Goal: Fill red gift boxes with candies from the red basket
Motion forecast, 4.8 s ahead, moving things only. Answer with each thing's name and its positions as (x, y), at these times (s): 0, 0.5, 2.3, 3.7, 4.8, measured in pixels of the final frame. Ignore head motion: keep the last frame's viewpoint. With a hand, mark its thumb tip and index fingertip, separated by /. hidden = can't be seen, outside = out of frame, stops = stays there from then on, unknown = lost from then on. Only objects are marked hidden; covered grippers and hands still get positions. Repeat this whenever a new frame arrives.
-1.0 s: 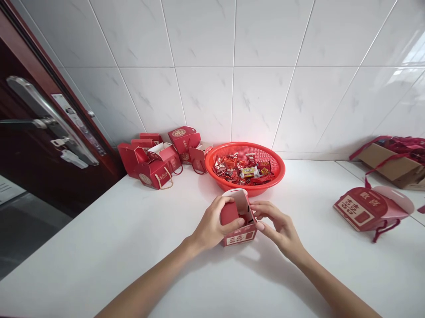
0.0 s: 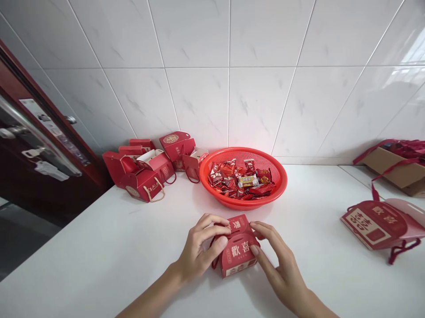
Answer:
red gift box with cord handles: (238, 246) (237, 244) (350, 214) (365, 220) (365, 220)
red gift box with cord handles: (193, 165) (193, 165) (193, 165) (194, 165) (244, 243)
left hand: (226, 238)/(233, 234) (231, 241)/(239, 240) (192, 204)/(198, 204) (187, 165)/(195, 154) (220, 252)/(225, 273)
right hand: (255, 244)/(249, 228) (245, 262)/(239, 243) (349, 204)/(352, 203) (247, 252)/(242, 261) (273, 235)/(264, 217)

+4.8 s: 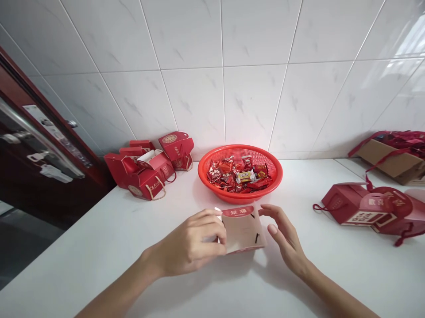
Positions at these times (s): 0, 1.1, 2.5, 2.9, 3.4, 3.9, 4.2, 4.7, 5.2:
red gift box with cord handles: (240, 230) (233, 230) (225, 240) (221, 242) (224, 222) (236, 227) (232, 230) stops
left hand: (219, 240)/(224, 259) (233, 251)/(229, 202) (233, 210)/(235, 203) (227, 233)/(221, 245) (219, 235)/(223, 247) (250, 245)/(245, 234) (225, 180)/(227, 181) (234, 190)/(233, 183) (233, 169)/(233, 173)
right hand: (268, 224)/(261, 209) (263, 220)/(256, 208) (264, 169)/(260, 162) (264, 176)/(255, 169) (259, 166)/(256, 165) (259, 160)/(261, 160) (258, 159)/(260, 159) (257, 163)/(258, 163) (258, 163)/(258, 163)

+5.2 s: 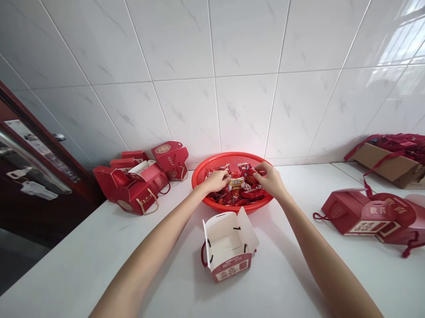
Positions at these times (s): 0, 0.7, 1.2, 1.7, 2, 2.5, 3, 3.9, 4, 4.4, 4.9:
bunch of red and white wrapped candies: hidden hidden (229, 183) (231, 175) (232, 178) (237, 175) (236, 172) (226, 175) (227, 179) (228, 194) (229, 183)
left hand: (229, 178)/(229, 183) (224, 201)/(234, 193) (228, 190)/(227, 187) (233, 181)/(236, 175) (233, 177)/(238, 178) (242, 185)/(242, 169) (243, 177)/(240, 174) (232, 173)/(220, 176) (233, 175)/(221, 182) (236, 196)/(221, 193) (237, 180)/(226, 186)
right hand: (253, 172)/(254, 171) (254, 175)/(254, 174) (254, 175)/(254, 174) (252, 179)/(251, 178) (240, 180)/(247, 184) (244, 174)/(247, 176) (242, 174)/(253, 180) (245, 190)/(244, 185) (249, 189)/(245, 188) (253, 186)/(245, 186) (242, 189)/(236, 179)

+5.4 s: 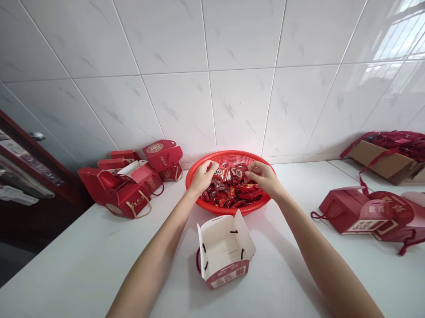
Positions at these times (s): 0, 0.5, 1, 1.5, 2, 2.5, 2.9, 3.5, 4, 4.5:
large red snack packet with gold emblem: hidden hidden hidden (250, 179) (245, 185) (247, 179) (249, 174) (242, 174) stops
bunch of red and white wrapped candies: (215, 173) (221, 172) (217, 171) (216, 169) (215, 169) (213, 168) (208, 166) (211, 167) (215, 170) (216, 172)
left hand: (221, 162)/(217, 169) (232, 173)/(229, 175) (220, 162)/(217, 167) (216, 161)/(214, 165) (216, 162)/(214, 166) (215, 160)/(211, 164) (209, 156)/(205, 163) (213, 158)/(212, 158) (218, 162)/(220, 162) (222, 168)/(224, 169)
right hand: (243, 173)/(250, 173) (237, 175)/(240, 175) (240, 187)/(241, 179) (256, 180)/(250, 175) (248, 192)/(249, 191) (251, 170)/(248, 172) (252, 163)/(251, 164) (247, 162)/(248, 166) (244, 162)/(248, 167) (243, 159)/(246, 163)

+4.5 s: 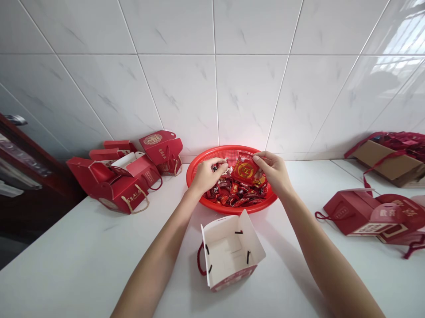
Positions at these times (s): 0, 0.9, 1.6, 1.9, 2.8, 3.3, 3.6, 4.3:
large red snack packet with gold emblem: (245, 170) (228, 158) (222, 154) stops
bunch of red and white wrapped candies: (219, 168) (211, 165) hidden hidden hidden hidden hidden hidden
left hand: (227, 164)/(228, 164) (227, 158)/(227, 161) (222, 154)/(222, 160) (222, 154)/(223, 158) (222, 154)/(222, 160) (219, 152)/(220, 155) stops
right hand: (251, 155)/(253, 160) (247, 164)/(243, 162) (252, 190)/(242, 187) (249, 192)/(243, 195) (243, 176)/(244, 172) (244, 174)/(247, 170) (245, 173)/(248, 169) (246, 168)/(246, 169)

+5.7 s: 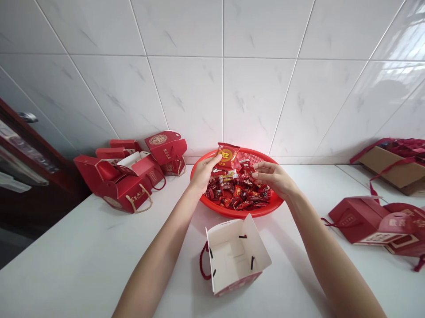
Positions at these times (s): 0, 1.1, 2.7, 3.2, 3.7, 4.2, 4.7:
large red snack packet with gold emblem: (226, 155) (228, 157) (236, 244) (233, 274) (233, 271) stops
bunch of red and white wrapped candies: hidden hidden (203, 208) (208, 219) (209, 220) (212, 219) (216, 186)
small red wrapped candy: (251, 172) (246, 168) hidden hidden hidden hidden (248, 187)
left hand: (225, 154)/(226, 157) (226, 155)/(227, 160) (215, 221)/(212, 231) (206, 237)/(212, 234) (206, 235)/(214, 233) (214, 231)/(212, 235) (228, 194)/(238, 184)
right hand: (252, 176)/(254, 170) (251, 177)/(249, 168) (244, 246)/(232, 241) (240, 258)/(231, 268) unknown

